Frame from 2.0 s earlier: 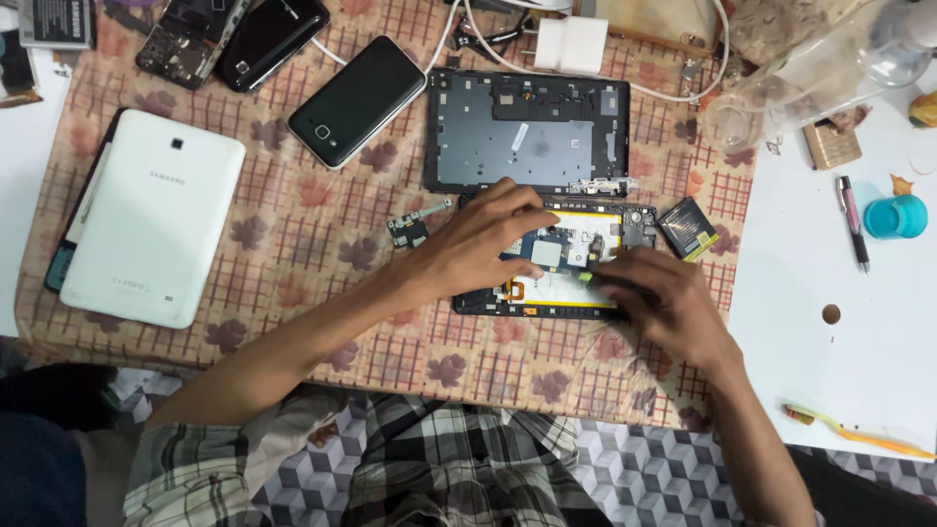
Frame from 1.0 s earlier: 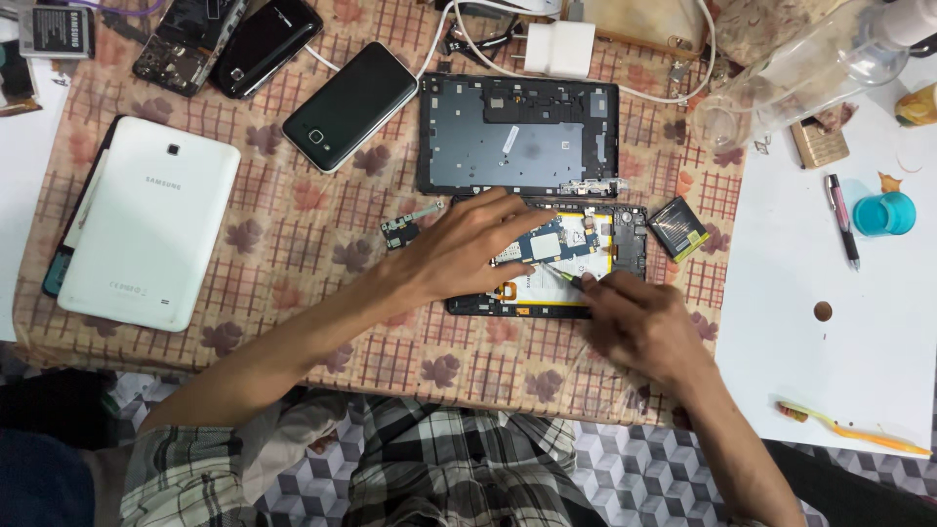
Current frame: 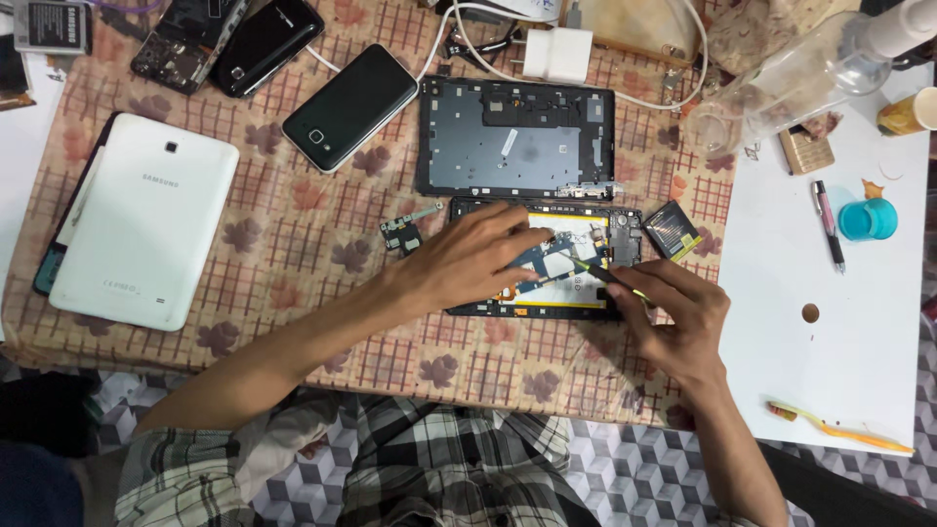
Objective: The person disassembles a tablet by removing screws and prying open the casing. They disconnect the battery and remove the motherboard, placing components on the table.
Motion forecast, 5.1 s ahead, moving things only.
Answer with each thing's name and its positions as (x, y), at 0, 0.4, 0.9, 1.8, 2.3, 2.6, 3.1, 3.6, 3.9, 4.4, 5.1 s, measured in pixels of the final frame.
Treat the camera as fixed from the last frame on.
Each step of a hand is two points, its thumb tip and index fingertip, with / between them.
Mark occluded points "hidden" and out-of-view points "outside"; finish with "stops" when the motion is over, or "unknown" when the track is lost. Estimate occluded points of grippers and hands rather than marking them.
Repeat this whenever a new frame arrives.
green and black screwdriver: (615, 280) (630, 287) (638, 288) (629, 297) (596, 303) (588, 301) (583, 296) (582, 294) (586, 293) (578, 289) (603, 280)
left hand: (529, 274)/(545, 232) (522, 282)/(535, 263) (535, 298)/(528, 267) (539, 303)/(545, 269) (546, 302)/(557, 229) (550, 301)/(556, 229) (552, 295)/(553, 224) stops
right hand: (616, 284)/(616, 268) (613, 288)/(626, 271) (627, 290)/(629, 278) (630, 295)/(629, 292) (590, 323)/(593, 302) (590, 330)/(584, 295) (599, 331)/(588, 286) (599, 330)/(586, 281) (593, 323)/(580, 284) (590, 323)/(580, 279) (592, 319)/(603, 275)

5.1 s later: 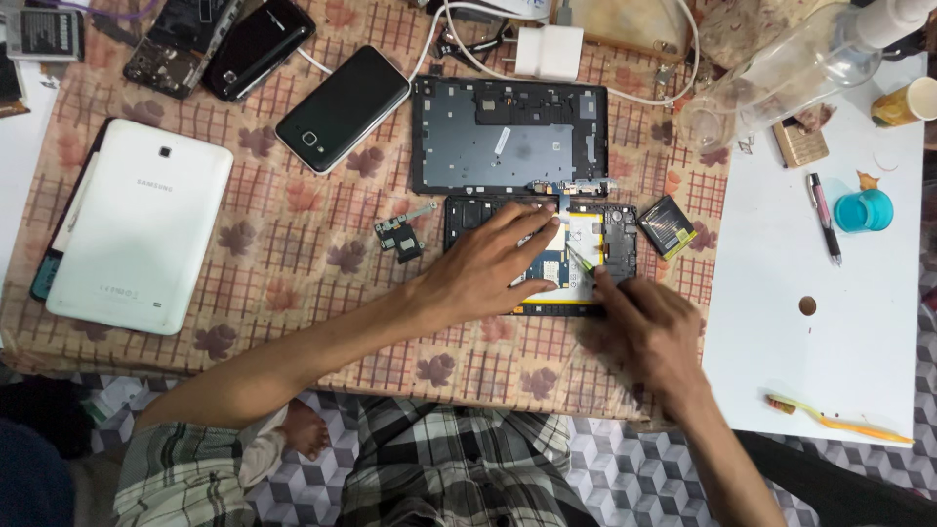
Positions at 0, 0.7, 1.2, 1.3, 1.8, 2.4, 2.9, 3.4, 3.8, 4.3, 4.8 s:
blue tablet motherboard: (553, 256) (552, 257) (551, 256) (550, 258) (547, 239) (553, 253) (557, 249) (568, 237) stops
green and black screwdriver: (599, 278) (616, 260) (609, 249) (603, 248) (670, 246) (702, 243) (680, 243) (676, 233) (659, 241) stops
left hand: (550, 292)/(549, 225) (543, 292)/(559, 215) (542, 292)/(556, 218) (539, 292)/(559, 217) (544, 276)/(576, 193) (538, 273)/(561, 189) (536, 299)/(584, 203) (529, 254)/(553, 191) (539, 253)/(565, 229) (532, 250)/(558, 236) (517, 244)/(557, 236)
right hand: (590, 317)/(599, 274) (637, 284)/(609, 247) (616, 262)/(603, 236) (610, 263)/(600, 235) (654, 254)/(670, 241) (712, 243)/(706, 238) (653, 251)/(704, 195) (647, 241)/(737, 199) (634, 243)/(717, 227) (626, 247)/(707, 242) (627, 244)/(706, 237)

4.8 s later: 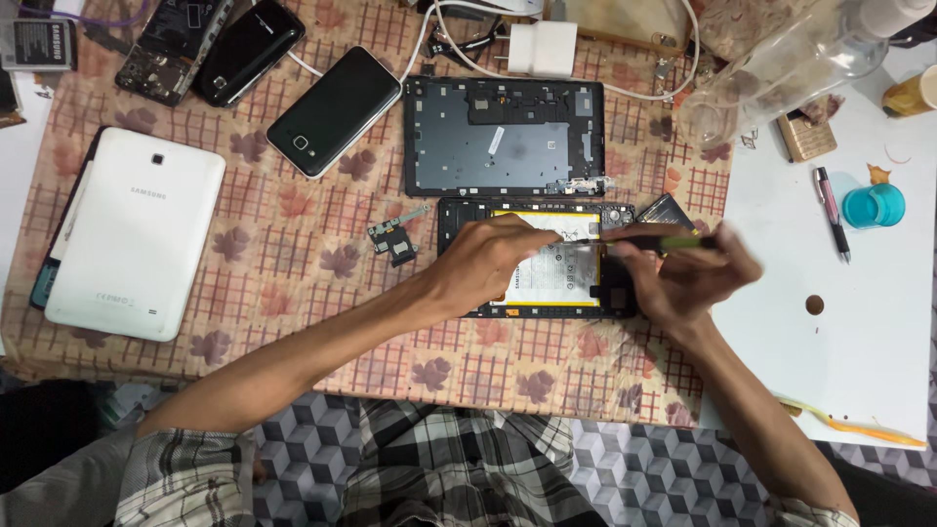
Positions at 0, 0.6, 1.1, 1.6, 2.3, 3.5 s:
blue tablet motherboard: (565, 242) (566, 242) (565, 240) (567, 233) (564, 235) (474, 195)
green and black screwdriver: (651, 242) (658, 254) (648, 264) (644, 250) (660, 216) (706, 203)
left hand: (514, 245)/(553, 237) (527, 251)/(553, 234) (534, 252)/(555, 231) (541, 258)/(558, 209) (534, 266)/(541, 215) (459, 146)/(463, 133)
right hand: (623, 244)/(701, 236) (629, 249)/(712, 257) (611, 264)/(699, 266) (614, 254)/(693, 236) (641, 224)/(725, 185) (689, 209)/(777, 176)

